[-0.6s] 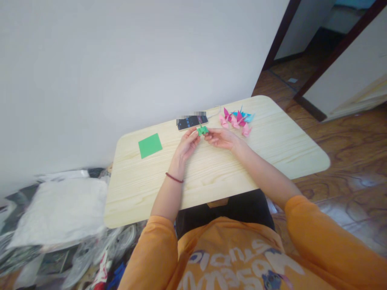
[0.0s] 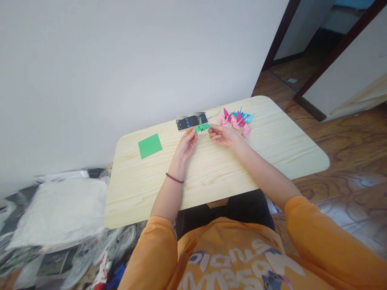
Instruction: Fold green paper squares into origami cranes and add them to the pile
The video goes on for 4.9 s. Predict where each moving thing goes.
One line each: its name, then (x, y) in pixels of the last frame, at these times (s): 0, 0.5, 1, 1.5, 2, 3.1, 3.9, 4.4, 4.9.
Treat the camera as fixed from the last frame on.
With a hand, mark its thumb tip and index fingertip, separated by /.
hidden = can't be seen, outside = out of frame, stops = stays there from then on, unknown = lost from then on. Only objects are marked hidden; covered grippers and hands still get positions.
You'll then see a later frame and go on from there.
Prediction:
green origami crane: (202, 128) (200, 128) (203, 131) (203, 133) (203, 133) (204, 135) (204, 136) stops
left hand: (195, 131)/(192, 128) (194, 130)/(191, 130) (196, 134)/(196, 131) (196, 135)/(198, 132) (197, 135)/(198, 132) stops
right hand: (208, 126)/(211, 127) (206, 127)/(205, 125) (205, 126)/(203, 125) (204, 129)/(202, 127) (204, 129)/(204, 128) (203, 130)/(203, 129) (202, 131)/(203, 131) (203, 130)/(203, 131) (205, 135)/(207, 134)

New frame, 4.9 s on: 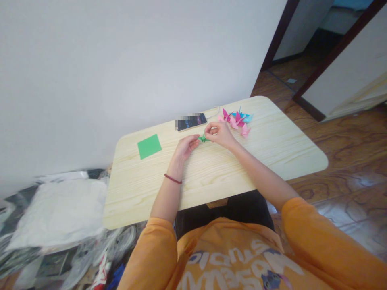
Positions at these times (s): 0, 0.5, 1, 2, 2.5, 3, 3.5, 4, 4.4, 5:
left hand: (197, 137)/(198, 135) (201, 139)/(202, 138) (205, 137)/(203, 137) (204, 136)/(202, 137) (203, 134)/(202, 134) (202, 135)/(201, 137) (202, 133)/(201, 134) (202, 133)/(199, 134) (202, 134)/(201, 135) (199, 132)/(194, 128)

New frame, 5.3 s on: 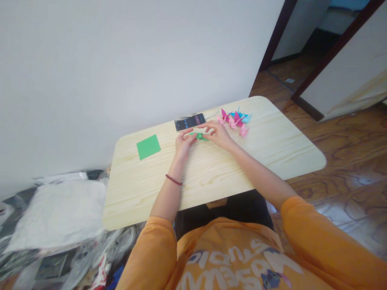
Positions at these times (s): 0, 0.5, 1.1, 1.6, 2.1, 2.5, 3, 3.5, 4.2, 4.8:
green origami crane: (200, 136) (201, 135) (227, 128) (231, 132) stops
green paper square: (149, 147) (149, 147) (149, 147) (149, 147) (149, 147) (149, 147) (148, 147) (149, 146) (147, 143) (186, 131)
left hand: (197, 133)/(193, 130) (192, 128)/(192, 130) (198, 134)/(198, 132) (198, 135)/(198, 132) (170, 143)/(166, 136) (165, 146)/(159, 143) (161, 146)/(162, 148) (158, 148)/(160, 144) (152, 141)/(150, 141) (175, 120)/(170, 122)
right hand: (201, 136)/(198, 128) (204, 133)/(203, 134) (228, 125)/(227, 125) (226, 125)/(223, 122) (185, 140)/(182, 141) (176, 144)/(171, 143) (176, 143)/(172, 143) (177, 143)/(172, 144) (172, 142)/(170, 129) (189, 122)/(194, 122)

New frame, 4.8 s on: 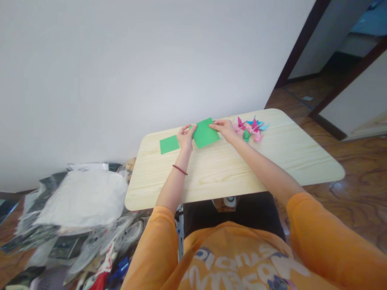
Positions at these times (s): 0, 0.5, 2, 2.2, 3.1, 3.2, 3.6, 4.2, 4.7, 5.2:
green paper square: (206, 133) (209, 138) (217, 133) (219, 133) (214, 143) stops
left hand: (196, 123)/(190, 125) (206, 133)/(203, 136) (212, 138)/(210, 139) (214, 139)/(212, 141) (211, 137)/(207, 135) stops
right hand: (208, 126)/(211, 126) (218, 129)/(216, 127) (217, 132)/(218, 127) (218, 131)/(218, 129) (213, 138)/(212, 136) stops

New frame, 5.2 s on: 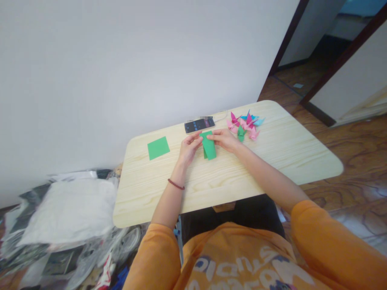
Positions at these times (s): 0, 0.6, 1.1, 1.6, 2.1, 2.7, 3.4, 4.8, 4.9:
left hand: (203, 138)/(201, 132) (203, 138)/(201, 133) (203, 139)/(200, 133) (203, 139)/(201, 133) (203, 139)/(201, 133) (203, 138)/(196, 135) (197, 136)/(188, 138) (203, 138)/(194, 135) (202, 139)/(193, 135)
right hand: (206, 137)/(205, 136) (206, 138)/(205, 136) (206, 138)/(205, 136) (206, 138)/(205, 136) (206, 138)/(205, 136) (205, 138)/(205, 137) (203, 136)/(210, 144) stops

